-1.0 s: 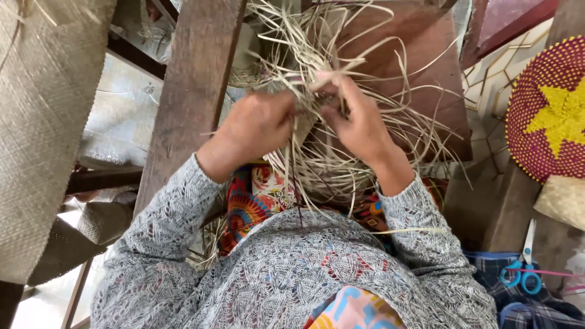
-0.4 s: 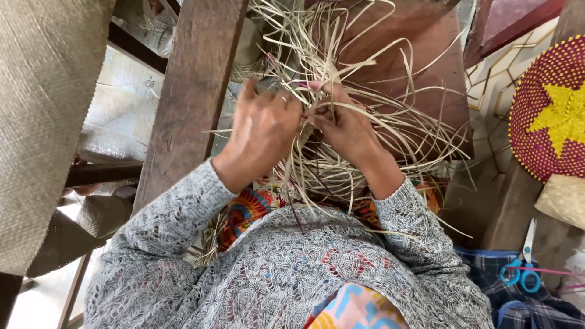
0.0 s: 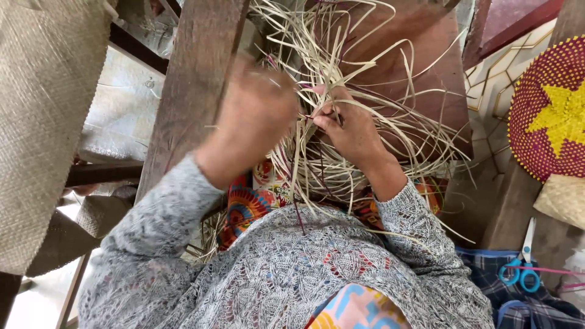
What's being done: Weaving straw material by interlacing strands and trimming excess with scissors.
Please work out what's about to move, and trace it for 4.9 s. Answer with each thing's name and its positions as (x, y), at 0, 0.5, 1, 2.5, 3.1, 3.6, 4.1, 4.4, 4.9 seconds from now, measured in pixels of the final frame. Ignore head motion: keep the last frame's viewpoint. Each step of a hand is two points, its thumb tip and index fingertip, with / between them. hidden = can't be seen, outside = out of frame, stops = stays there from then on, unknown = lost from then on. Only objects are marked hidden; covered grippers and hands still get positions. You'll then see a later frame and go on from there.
partly woven straw piece with loose strands: (317, 108) (334, 107) (326, 110) (322, 114) (322, 116) (325, 117) (325, 113) stops
left hand: (269, 101)/(282, 86) (313, 137)/(313, 139) (305, 128)/(301, 128) (300, 132)/(299, 137) (299, 129)/(301, 136) (304, 136)/(306, 142) (304, 128)/(311, 130) (307, 129)/(307, 133) (302, 125)/(304, 125)
right hand: (314, 121)/(316, 97) (336, 132)/(321, 98) (361, 94)/(367, 87) (310, 160)/(310, 159) (309, 153)/(302, 154) (322, 138)/(320, 132) (312, 131)/(312, 118) (316, 129)/(316, 128) (323, 149)/(320, 149)

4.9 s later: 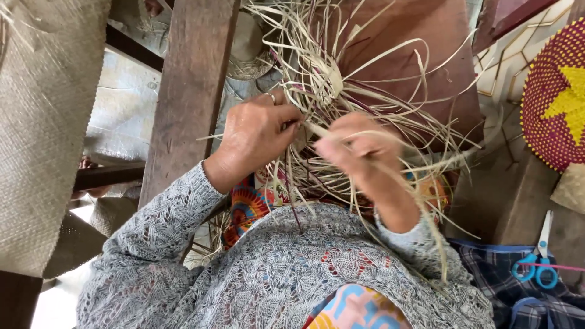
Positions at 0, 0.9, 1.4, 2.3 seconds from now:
right hand: (319, 148)/(315, 148) (311, 143)/(306, 141) (333, 124)/(332, 126) (302, 147)/(306, 146)

